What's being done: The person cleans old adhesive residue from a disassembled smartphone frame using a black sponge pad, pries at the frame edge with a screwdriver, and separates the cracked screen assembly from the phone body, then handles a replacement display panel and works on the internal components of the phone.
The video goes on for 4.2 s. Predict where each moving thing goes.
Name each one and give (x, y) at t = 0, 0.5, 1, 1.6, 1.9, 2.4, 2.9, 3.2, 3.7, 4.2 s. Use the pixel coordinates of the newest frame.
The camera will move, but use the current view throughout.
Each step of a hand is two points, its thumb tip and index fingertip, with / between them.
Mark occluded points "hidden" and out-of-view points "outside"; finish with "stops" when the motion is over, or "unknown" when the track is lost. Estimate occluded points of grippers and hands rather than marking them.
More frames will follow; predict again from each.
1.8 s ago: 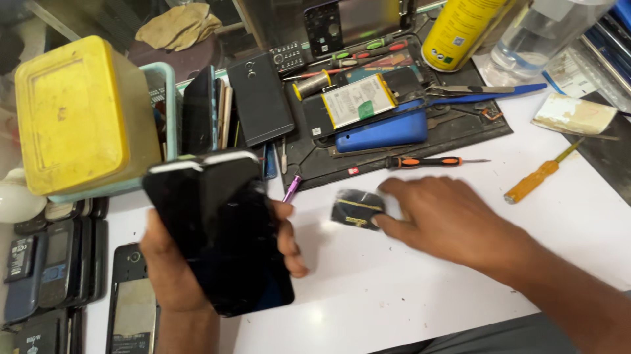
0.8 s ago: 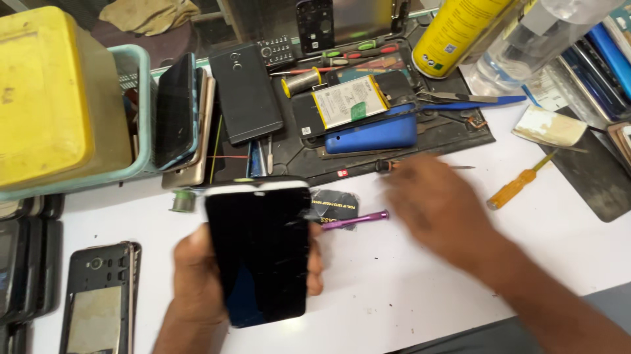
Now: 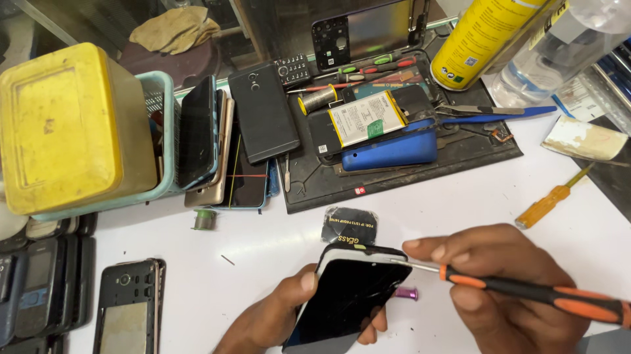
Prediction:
black smartphone with cracked screen: (343, 299) (344, 285) (345, 280) (342, 277) (345, 281) (346, 280) (345, 280) (342, 275) (345, 276) (345, 281)
black and orange screwdriver: (527, 291) (465, 304) (425, 281) (414, 276) (472, 285) (462, 289) (473, 262) (407, 283) (459, 272) (454, 216)
left hand: (313, 272)/(380, 290) (311, 258)/(371, 275) (313, 253)/(368, 266) (313, 250)/(360, 275) (319, 252)/(364, 268) (317, 248)/(355, 265) (314, 252)/(353, 270) (314, 249)/(356, 260) (318, 248)/(351, 262) (318, 252)/(353, 270)
right hand: (459, 285)/(458, 265) (426, 287)/(433, 266) (418, 288)/(431, 271) (401, 273)/(415, 264) (417, 266)/(425, 255) (419, 267)/(425, 258) (426, 257)/(427, 245) (403, 280)/(417, 274) (414, 261)/(415, 250) (426, 236)/(414, 229)

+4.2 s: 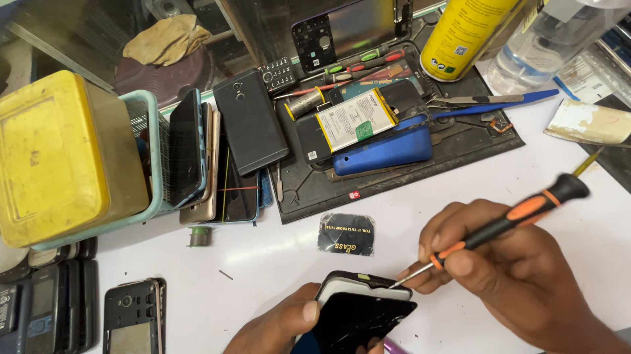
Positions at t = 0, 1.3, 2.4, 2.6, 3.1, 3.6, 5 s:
black smartphone with cracked screen: (355, 319) (355, 320) (347, 310) (358, 304) (368, 305) (360, 318) (325, 309)
black and orange screwdriver: (493, 230) (511, 296) (467, 224) (463, 221) (477, 258) (456, 286) (432, 219)
left hand: (316, 289)/(364, 297) (309, 293)/(360, 294) (343, 286)/(351, 280) (345, 283)/(346, 239) (403, 329)/(372, 271) (382, 312)/(358, 290) (351, 305)/(317, 281)
right hand: (458, 262)/(440, 252) (472, 300)/(461, 276) (435, 248)/(423, 246) (435, 245)/(421, 244) (435, 283)/(426, 274) (404, 309)/(401, 295) (359, 255)/(368, 235)

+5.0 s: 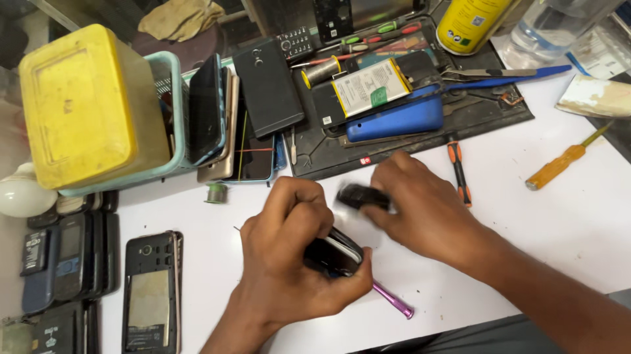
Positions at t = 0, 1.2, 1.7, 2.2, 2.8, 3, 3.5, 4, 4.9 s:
black smartphone with cracked screen: (333, 256) (362, 265) (365, 267) (368, 273) (364, 275) (357, 271) (354, 264) (344, 271) (351, 245)
black plastic card with gold lettering: (363, 198) (419, 253) (418, 263) (420, 271) (425, 279) (425, 281) (443, 295) (423, 314) (433, 282)
left hand: (363, 255)/(326, 221) (384, 265)/(355, 212) (394, 268)/(364, 203) (396, 271)/(369, 212) (403, 276)/(356, 217) (401, 273)/(351, 216) (395, 261)/(333, 217) (377, 271)/(328, 231) (394, 253)/(357, 216)
right hand: (370, 214)/(382, 192) (406, 272)/(423, 281) (402, 280)/(405, 277) (394, 286)/(397, 286) (413, 297)/(403, 287) (416, 300)/(402, 279) (412, 289)/(402, 263) (400, 302)/(396, 276) (404, 270)/(403, 240)

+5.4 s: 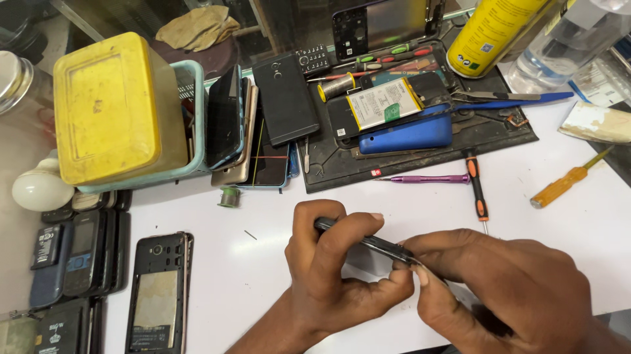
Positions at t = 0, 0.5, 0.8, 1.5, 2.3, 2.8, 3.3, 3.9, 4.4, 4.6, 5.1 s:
black smartphone with cracked screen: (365, 252) (362, 253) (354, 254) (356, 260) (369, 204) (369, 203) (367, 201) (366, 203) (353, 208) (348, 209) (340, 204)
black plastic card with gold lettering: (456, 293) (457, 292) (437, 291) (445, 307) (463, 205) (448, 210) (437, 196) (421, 208) (393, 254) (384, 274) (387, 270)
left hand: (403, 262)/(376, 220) (395, 261)/(371, 219) (392, 264)/(364, 227) (388, 269)/(361, 230) (394, 241)/(338, 173) (392, 238)/(348, 173) (388, 244)/(343, 191) (382, 244)/(358, 196) (358, 219)/(348, 195) (370, 226)/(345, 205) (361, 220)/(341, 199)
right hand: (418, 282)/(427, 258) (417, 275)/(426, 252) (408, 278)/(412, 253) (414, 297)/(413, 264) (431, 206)/(424, 200) (419, 214)/(419, 216) (413, 200)/(404, 204) (400, 216)/(392, 216) (375, 265)/(376, 276) (368, 282)/(377, 293) (371, 278)/(382, 293)

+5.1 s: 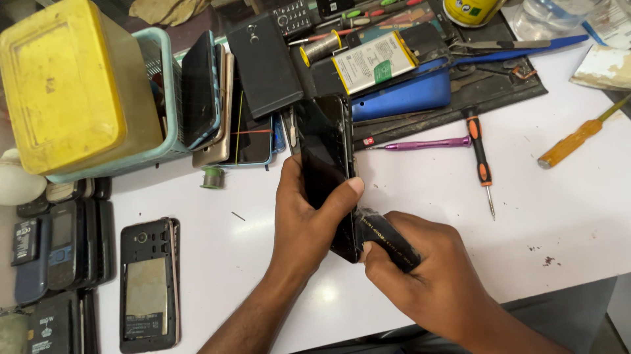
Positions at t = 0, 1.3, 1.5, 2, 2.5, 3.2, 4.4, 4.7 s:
black smartphone with cracked screen: (329, 169) (311, 168) (314, 170) (315, 170) (316, 170) (315, 172) (310, 175) (319, 175)
black plastic card with gold lettering: (388, 241) (391, 260) (393, 252) (392, 258) (392, 259) (387, 250) (386, 262) (393, 250)
left hand: (354, 185)/(331, 164) (338, 173)/(320, 169) (343, 175)/(319, 168) (345, 175)/(322, 168) (347, 175)/(320, 169) (345, 178)/(319, 171) (337, 177)/(316, 177) (351, 182)/(322, 175)
right hand: (369, 251)/(383, 267) (365, 258)/(369, 250) (368, 252)/(374, 255) (369, 256)/(369, 258) (367, 256)/(365, 254) (363, 252)/(369, 263) (363, 255)/(360, 249) (369, 252)/(365, 250)

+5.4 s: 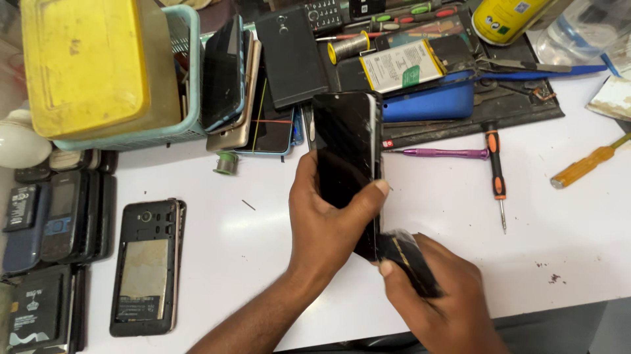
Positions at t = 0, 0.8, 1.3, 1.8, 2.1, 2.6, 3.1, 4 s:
black smartphone with cracked screen: (349, 167) (422, 206) (442, 231) (450, 229) (417, 211) (424, 249) (423, 249) (399, 208)
black plastic card with gold lettering: (410, 263) (583, 249) (568, 240) (578, 243) outside (563, 262) (556, 220) (474, 162)
left hand: (380, 183)/(354, 160) (413, 250)/(399, 160) (422, 264)/(422, 182) (419, 255)/(425, 176) (405, 264)/(409, 180) (397, 287)/(427, 234) (390, 262)/(435, 243) (409, 256)/(390, 173)
right hand: (393, 267)/(390, 260) (539, 253)/(524, 224) (527, 242)/(512, 217) (559, 243)/(534, 219) (585, 196)/(561, 179) (606, 256)/(529, 220) (534, 242)/(512, 219) (464, 175)/(445, 181)

